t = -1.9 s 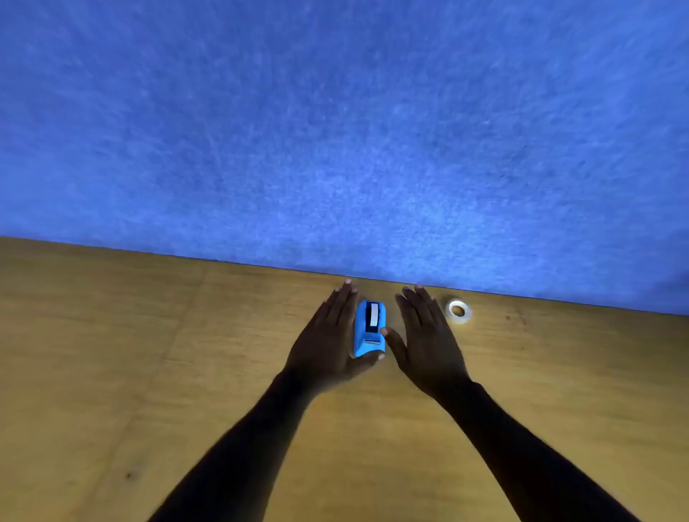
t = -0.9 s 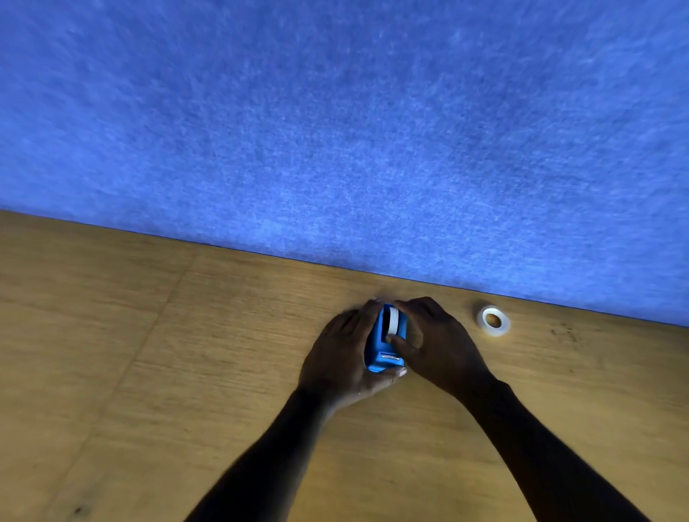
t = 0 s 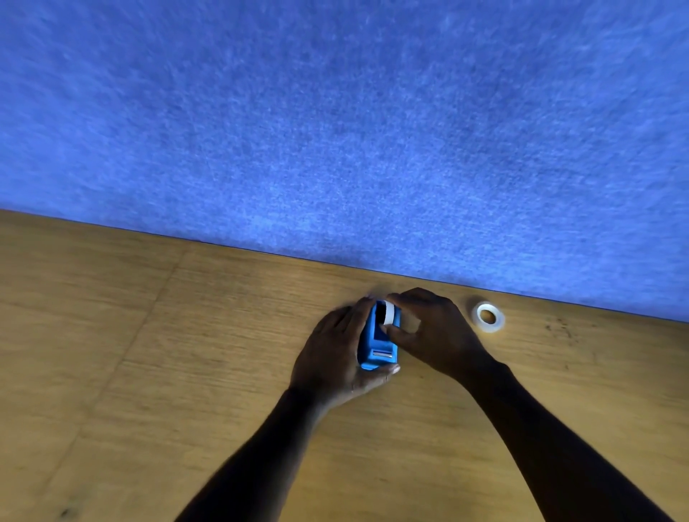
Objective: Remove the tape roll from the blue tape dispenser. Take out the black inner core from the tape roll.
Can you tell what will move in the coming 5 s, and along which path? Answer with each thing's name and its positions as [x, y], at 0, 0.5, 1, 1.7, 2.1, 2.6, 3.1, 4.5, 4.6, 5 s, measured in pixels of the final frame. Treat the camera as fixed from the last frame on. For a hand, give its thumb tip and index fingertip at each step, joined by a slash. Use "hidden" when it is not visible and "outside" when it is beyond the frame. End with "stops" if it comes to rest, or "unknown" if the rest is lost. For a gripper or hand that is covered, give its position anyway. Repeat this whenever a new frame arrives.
thin white tape roll: [389, 313] [387, 311] [389, 307] [442, 286] [516, 232] hidden hidden hidden hidden [587, 281]
black inner core: [381, 314] [381, 312] [382, 309] [428, 286] [473, 241] [650, 156] outside outside outside outside
left hand: [399, 366]/[372, 293] [399, 366]/[371, 294] [401, 367]/[375, 293] [383, 301]/[368, 268] [447, 235]/[467, 243] [613, 145]/[618, 145] [686, 77]/outside outside outside [483, 270]/[485, 282]
right hand: [384, 325]/[384, 294] [384, 325]/[381, 294] [386, 322]/[380, 294] [429, 308]/[432, 271] [471, 268]/[477, 219] [686, 122]/[629, 141] outside outside outside [678, 325]/outside

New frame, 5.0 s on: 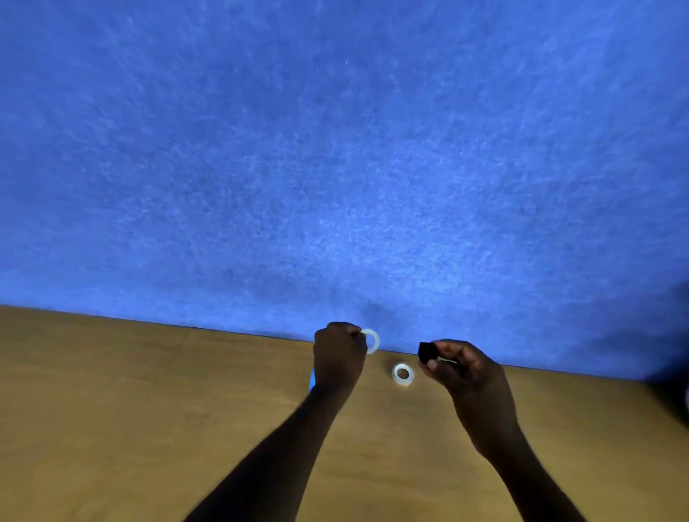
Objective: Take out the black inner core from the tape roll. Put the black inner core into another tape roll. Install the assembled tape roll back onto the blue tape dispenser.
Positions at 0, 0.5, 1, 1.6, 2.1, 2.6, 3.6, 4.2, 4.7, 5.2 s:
thin white tape roll: [368, 341] [371, 358] stops
black inner core: [427, 352] [439, 393] [423, 375] [374, 357] [369, 347] [384, 313] [369, 303] [363, 323] [329, 358] [322, 364]
thicker white tape roll: [403, 373] [403, 373] [403, 373] [403, 373] [395, 351] [392, 309] [377, 299] [354, 320] [332, 357] [325, 363]
left hand: [360, 337]/[363, 344] [362, 356]/[362, 351] [383, 343]/[376, 336] [375, 357]/[376, 351] [376, 344]/[376, 342] [388, 308]/[393, 308] [366, 298]/[378, 292] [345, 322]/[360, 313] [313, 392]/[298, 348] [323, 424]/[305, 352]
right hand: [428, 362]/[428, 348] [443, 407]/[442, 391] [424, 385]/[423, 371] [404, 383]/[412, 361] [392, 359]/[402, 342] [389, 329]/[391, 299] [379, 322]/[377, 284] [353, 337]/[353, 304] [329, 372]/[333, 347] [323, 377]/[326, 354]

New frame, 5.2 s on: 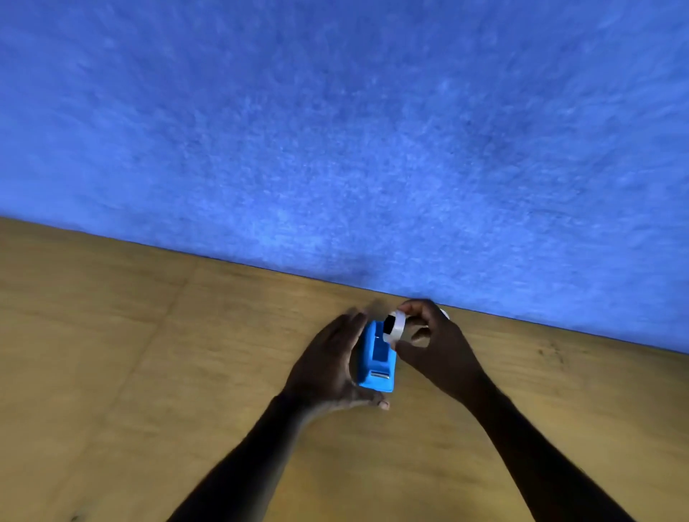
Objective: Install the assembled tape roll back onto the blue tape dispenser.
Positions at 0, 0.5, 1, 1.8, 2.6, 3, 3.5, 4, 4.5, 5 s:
black inner core: [390, 325] [382, 335] stops
thicker white tape roll: [396, 326] [388, 334] stops
left hand: [389, 403]/[362, 306] [388, 390]/[369, 307] [390, 391]/[368, 309] [382, 354]/[369, 312] [380, 347]/[372, 314] stops
right hand: [392, 344]/[397, 313] [385, 350]/[383, 317] [382, 351]/[384, 317] [387, 349]/[389, 321] [386, 346]/[388, 324] [391, 338]/[388, 333] stops

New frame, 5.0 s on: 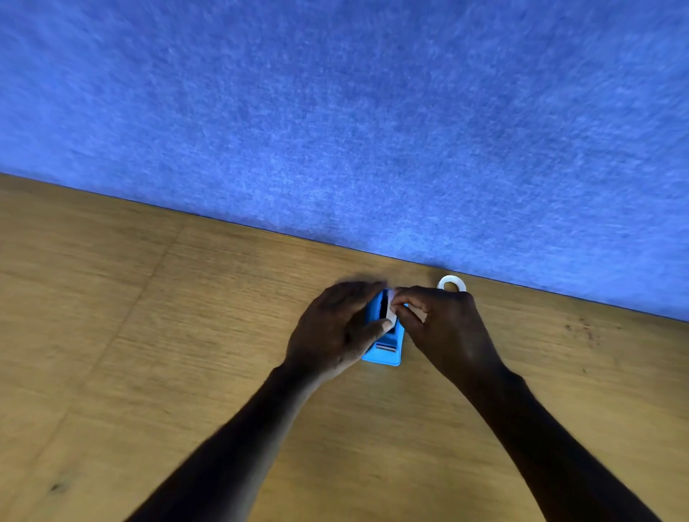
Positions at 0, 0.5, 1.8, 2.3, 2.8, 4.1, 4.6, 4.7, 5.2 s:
left hand: [386, 317]/[381, 282] [385, 318]/[382, 283] [386, 317]/[385, 283] [387, 317]/[385, 283] [391, 318]/[388, 281] [388, 317]/[384, 285] [375, 309]/[382, 282] [381, 308]/[383, 283] [388, 307]/[385, 287]
right hand: [396, 303]/[394, 308] [393, 306]/[393, 295] [396, 294]/[393, 296] [397, 300]/[395, 303] [397, 302]/[395, 303] [399, 318]/[395, 323] [398, 343]/[397, 340] [397, 343]/[396, 341] [398, 340]/[394, 336]

